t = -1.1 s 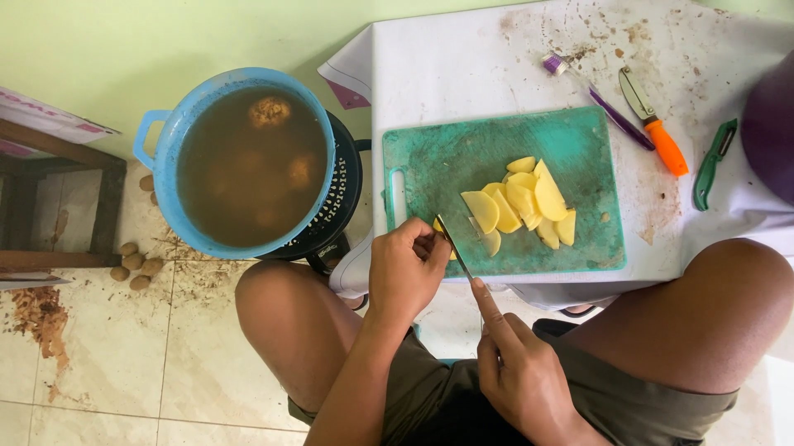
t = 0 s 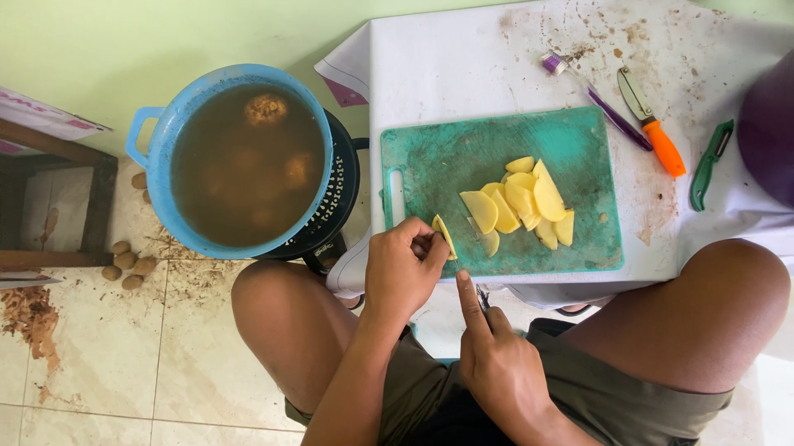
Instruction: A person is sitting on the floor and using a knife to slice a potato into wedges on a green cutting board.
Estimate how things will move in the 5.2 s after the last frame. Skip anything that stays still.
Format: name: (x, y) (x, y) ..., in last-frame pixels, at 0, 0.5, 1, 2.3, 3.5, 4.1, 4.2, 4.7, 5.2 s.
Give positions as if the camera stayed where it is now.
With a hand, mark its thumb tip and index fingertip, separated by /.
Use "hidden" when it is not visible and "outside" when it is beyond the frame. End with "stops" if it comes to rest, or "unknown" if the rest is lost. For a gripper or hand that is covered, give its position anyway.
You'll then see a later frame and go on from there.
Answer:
black-handled kitchen knife: (465, 278) (466, 272) (484, 286) (472, 277) (465, 278) (465, 273) (468, 278) (521, 277) (561, 253)
yellow potato slice: hidden hidden (460, 231) (498, 215) stops
yellow potato slice: hidden hidden hidden hidden hidden hidden (450, 237) (503, 214) (543, 206)
right hand: (476, 334)/(468, 274) (475, 325)/(467, 269) (502, 342)/(492, 289) (491, 334)/(478, 278) (475, 336)/(468, 274) (474, 327)/(466, 271) (480, 336)/(472, 277) (535, 330)/(529, 277) (595, 296)/(564, 248)

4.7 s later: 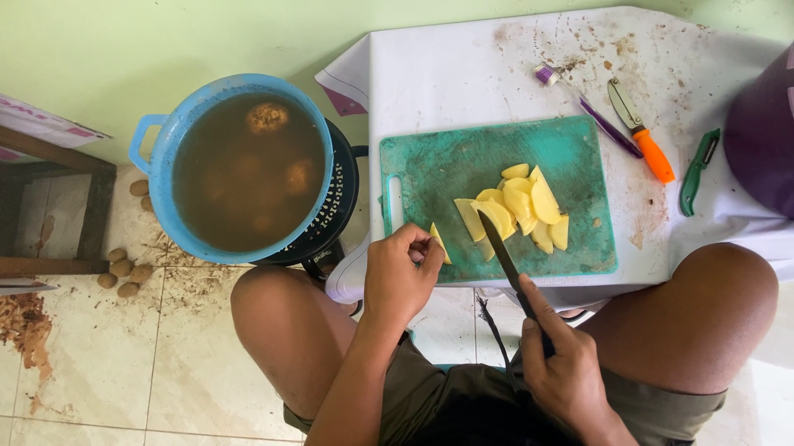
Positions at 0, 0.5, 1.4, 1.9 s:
black-handled kitchen knife: (516, 281) (555, 257) (545, 262) (538, 266)
yellow potato slice: (498, 219) (536, 212) (525, 203) (531, 202)
right hand: (530, 333)/(524, 281) (588, 298)/(557, 252) (562, 306)/(546, 268) (557, 307)/(547, 257)

